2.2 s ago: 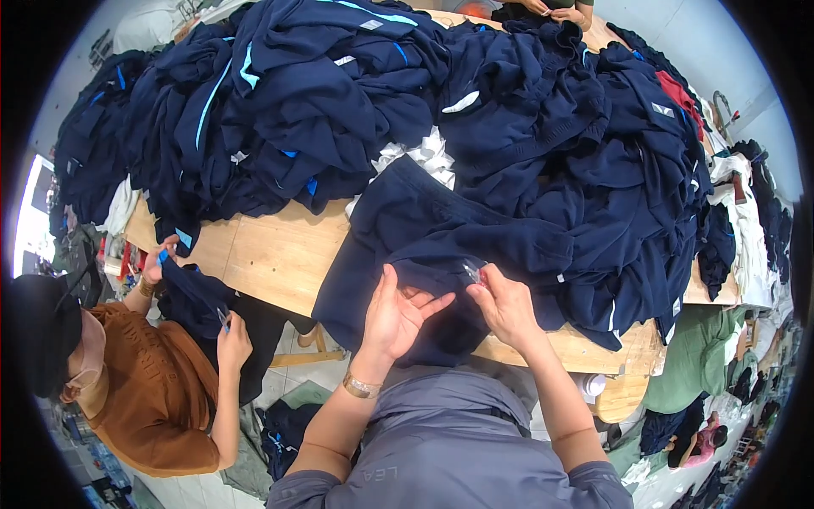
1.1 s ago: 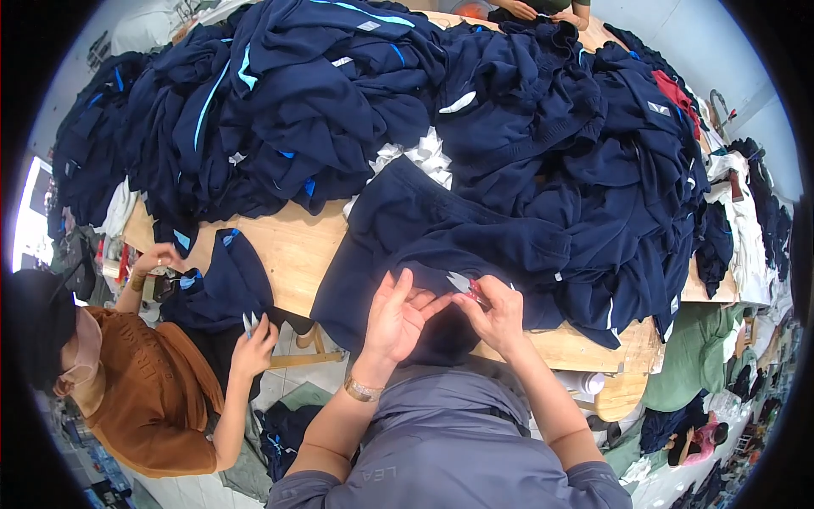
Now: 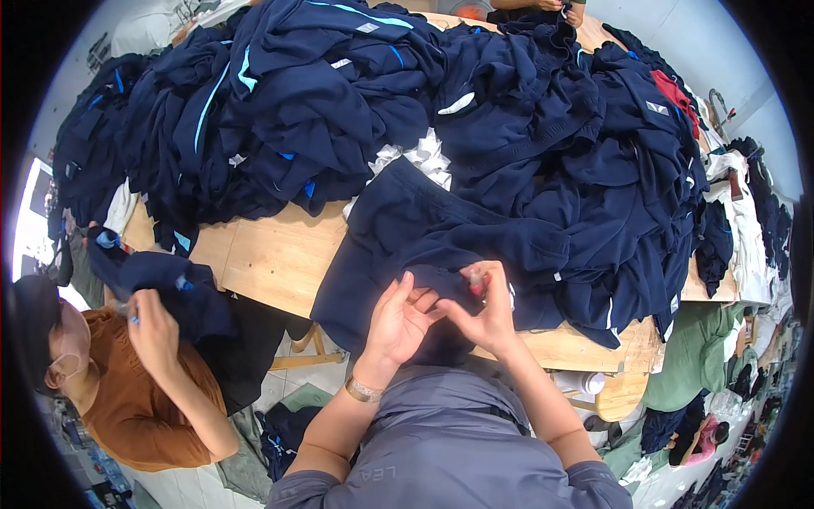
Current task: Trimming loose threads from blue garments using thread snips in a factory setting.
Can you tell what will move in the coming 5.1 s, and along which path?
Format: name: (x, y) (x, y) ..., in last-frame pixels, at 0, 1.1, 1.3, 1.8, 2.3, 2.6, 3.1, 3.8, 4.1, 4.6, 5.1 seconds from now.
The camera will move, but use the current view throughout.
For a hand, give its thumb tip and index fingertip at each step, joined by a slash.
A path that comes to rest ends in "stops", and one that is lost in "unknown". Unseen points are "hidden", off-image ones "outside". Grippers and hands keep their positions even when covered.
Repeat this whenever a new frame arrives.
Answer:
red-handled thread snips: (477, 281) (517, 255) (496, 267) (501, 262) (477, 281) (479, 278) (475, 284) (529, 220) (435, 321) (535, 242) (528, 246)
left hand: (402, 273)/(423, 272) (441, 257)/(441, 258) (444, 258)/(443, 259) (438, 254)/(439, 255) (436, 253)/(437, 254) (439, 253)/(440, 255) (437, 254)/(438, 257) (404, 300)/(387, 302) (391, 344)/(383, 335) (347, 241)/(341, 241) (440, 300)/(437, 298)
right hand: (446, 298)/(472, 275) (484, 267)/(498, 263) (470, 276)/(485, 269) (476, 277)/(495, 275) (464, 293)/(494, 290) (465, 292)/(496, 289) (464, 297)/(494, 292) (501, 230)/(517, 228) (431, 349)/(449, 326) (507, 258)/(521, 259) (505, 258)/(516, 261)

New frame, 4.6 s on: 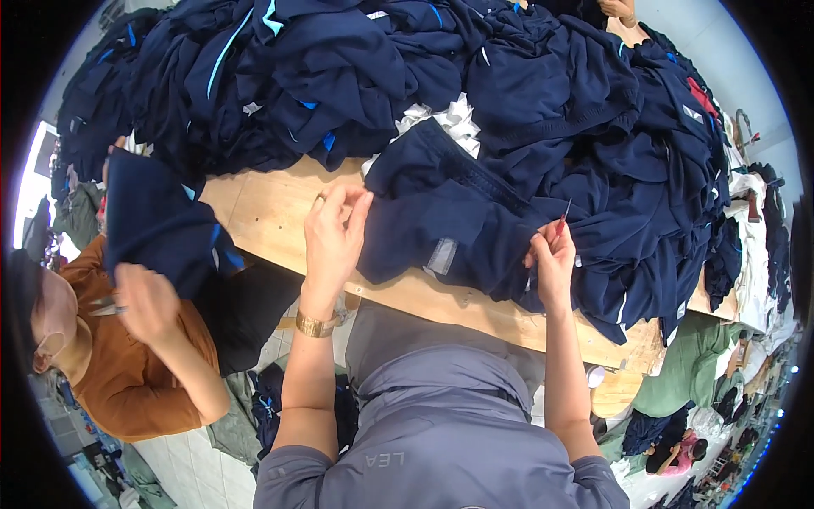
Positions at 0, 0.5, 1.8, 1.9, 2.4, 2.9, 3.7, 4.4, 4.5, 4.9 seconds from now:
red-handled thread snips: (561, 224) (552, 227) (516, 230) (504, 232) (488, 241) (467, 259) (464, 261) (464, 254) (475, 247) (510, 231)
navy shorts: (448, 216) (450, 217) (445, 208) (451, 211) (436, 208) (435, 208) (433, 209) (430, 207) (418, 213) (421, 222)
left hand: (368, 198)/(361, 198) (457, 271)/(453, 268) (423, 233)/(436, 242) (430, 237)/(443, 245) (427, 240)/(439, 249) (418, 241)/(441, 246) (416, 242)/(440, 245) (413, 241)/(439, 247) (413, 243)/(438, 256) (459, 250)/(468, 243)
right hand: (531, 236)/(545, 239) (527, 236)/(538, 241) (480, 248)/(495, 238) (468, 250)/(485, 239) (473, 254)/(489, 257) (456, 270)/(479, 275) (452, 272)/(480, 278) (454, 266)/(478, 270) (459, 262)/(479, 262) (485, 236)/(494, 219)

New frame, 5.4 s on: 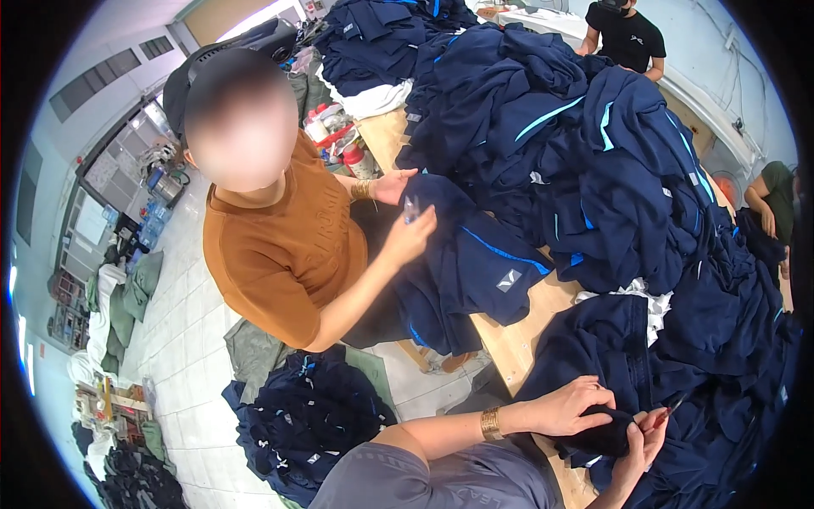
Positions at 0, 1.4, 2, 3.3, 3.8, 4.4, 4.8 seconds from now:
red-handled thread snips: (663, 417) (631, 394) (637, 401) (665, 407) (636, 403) (602, 409) (609, 410)
navy shorts: (598, 372) (600, 365) (590, 366) (600, 367) (612, 379) stops
left hand: (608, 419)/(610, 405) (582, 355)/(581, 360) (595, 377)/(596, 379) (605, 409)/(618, 387) (594, 372)/(596, 373) (598, 376)/(599, 374) (597, 379)/(598, 376)
right hand: (629, 426)/(649, 406) (608, 391)/(619, 399) (614, 397)/(619, 396) (638, 412)/(651, 405) (622, 401)/(624, 414) (586, 414)/(604, 422) (592, 414)/(608, 425)

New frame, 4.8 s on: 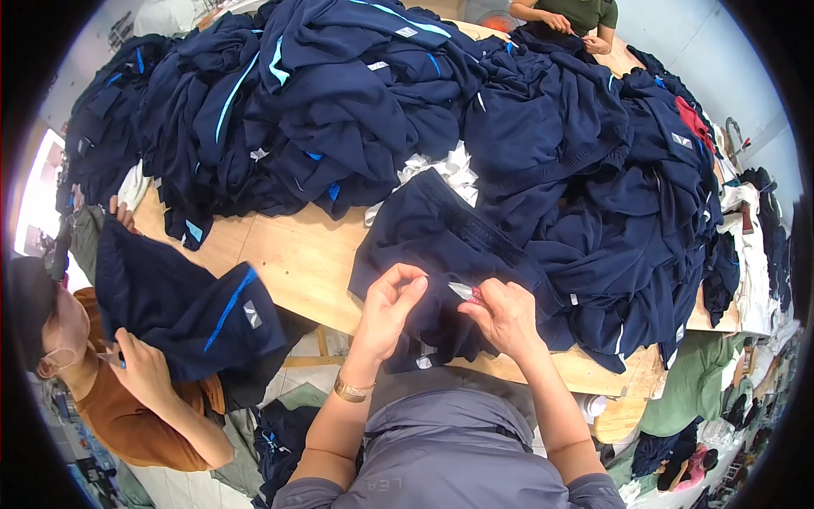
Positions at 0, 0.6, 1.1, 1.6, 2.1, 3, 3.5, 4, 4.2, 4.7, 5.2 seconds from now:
red-handled thread snips: (471, 295) (463, 302) (473, 292) (466, 298) (481, 261) (519, 233) (499, 265) (503, 290) (484, 312) (483, 293) (487, 303)
left hand: (424, 283)/(426, 279) (424, 281)/(427, 279) (417, 277)/(422, 276) (418, 276)/(424, 277) (428, 278)/(430, 277) (406, 355)/(377, 354) (394, 305)/(404, 288) (389, 292)/(412, 296) (384, 290)/(410, 294) (417, 307)/(417, 290) (409, 301)/(409, 285)
right hand: (454, 313)/(484, 307) (450, 319)/(479, 309) (458, 308)/(485, 305) (454, 313)/(485, 305) (453, 282)/(465, 270) (490, 245)/(506, 251) (461, 280)/(479, 280) (464, 300)/(483, 299) (449, 320)/(472, 312) (445, 306)/(462, 292) (449, 322)/(472, 312)

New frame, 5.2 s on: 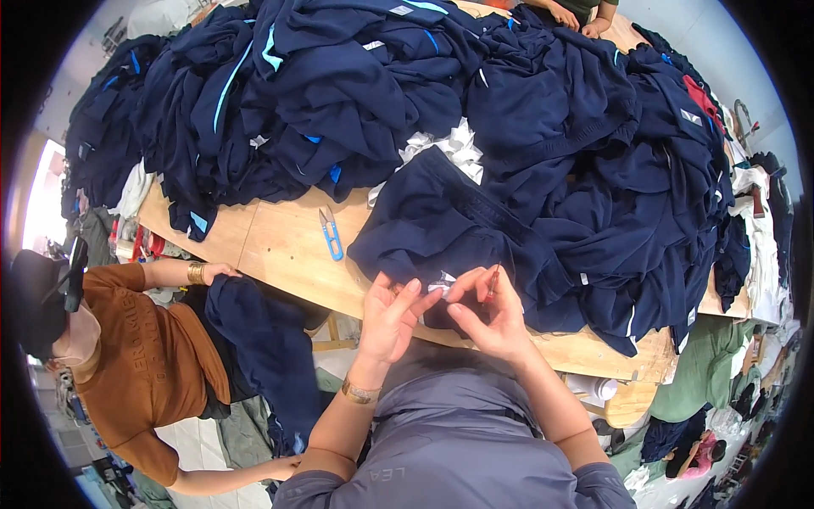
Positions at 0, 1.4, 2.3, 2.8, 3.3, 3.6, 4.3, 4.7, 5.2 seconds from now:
red-handled thread snips: (493, 282) (468, 276) (515, 206) (488, 163) (646, 214) (585, 269) (568, 271) (501, 191) (521, 202)
navy shorts: (445, 239) (451, 238) (440, 251) (436, 247) (485, 245) (462, 263) (444, 256) (434, 257) (440, 265)
left hand: (414, 282)/(413, 265) (415, 276)/(430, 259) (381, 217)/(367, 205) (385, 160)/(386, 164) (413, 203)/(396, 191) (419, 276)/(406, 255) (435, 269)/(419, 264) (385, 222)/(377, 220) (402, 228)/(385, 216)
right hand: (455, 302)/(478, 291) (460, 276)/(477, 274) (493, 214)/(509, 215) (471, 180)/(482, 172) (607, 225)/(627, 230) (561, 278)/(576, 281) (547, 285)/(567, 286) (481, 197)/(491, 196) (487, 217)/(514, 224)

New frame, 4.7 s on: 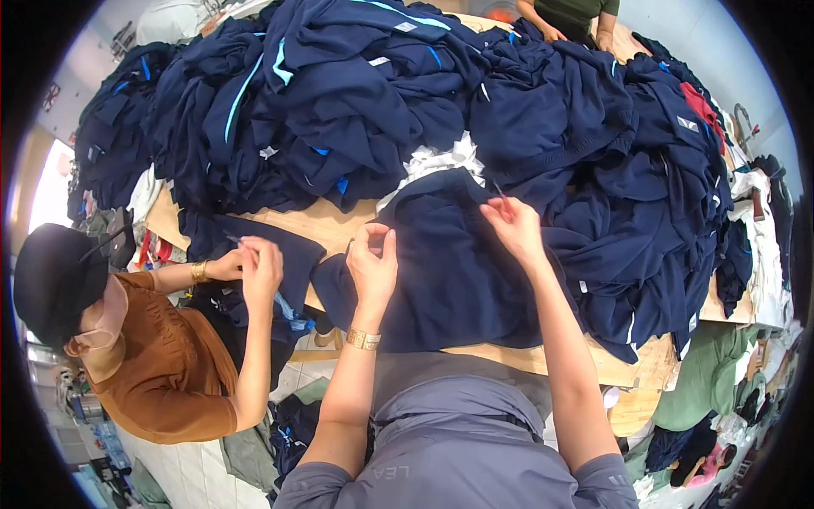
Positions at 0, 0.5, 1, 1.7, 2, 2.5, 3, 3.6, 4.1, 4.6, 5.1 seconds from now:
red-handled thread snips: (504, 204) (523, 213) (532, 229) (503, 282) (501, 282) (527, 254) (542, 268) (503, 282) (513, 281) (495, 287) (526, 266)
navy shorts: (439, 267) (444, 274) (464, 290) stops
left hand: (392, 233)/(384, 231) (407, 239)/(391, 227) (493, 287)/(485, 249) (474, 275)/(469, 260) (471, 279)/(470, 263) (475, 295)/(486, 287) (489, 295)/(471, 272) (477, 287)/(468, 277) (466, 280)/(466, 263) (463, 284)/(468, 267) (469, 282)/(472, 264)
right hand: (484, 210)/(494, 208) (490, 229)/(516, 235) (499, 248)/(521, 254) (491, 291)/(513, 296) (487, 291)/(512, 294) (506, 263)/(518, 277) (506, 284)/(526, 287) (498, 288)/(505, 276) (501, 289)/(517, 297) (484, 296)/(508, 301) (506, 274)/(520, 283)

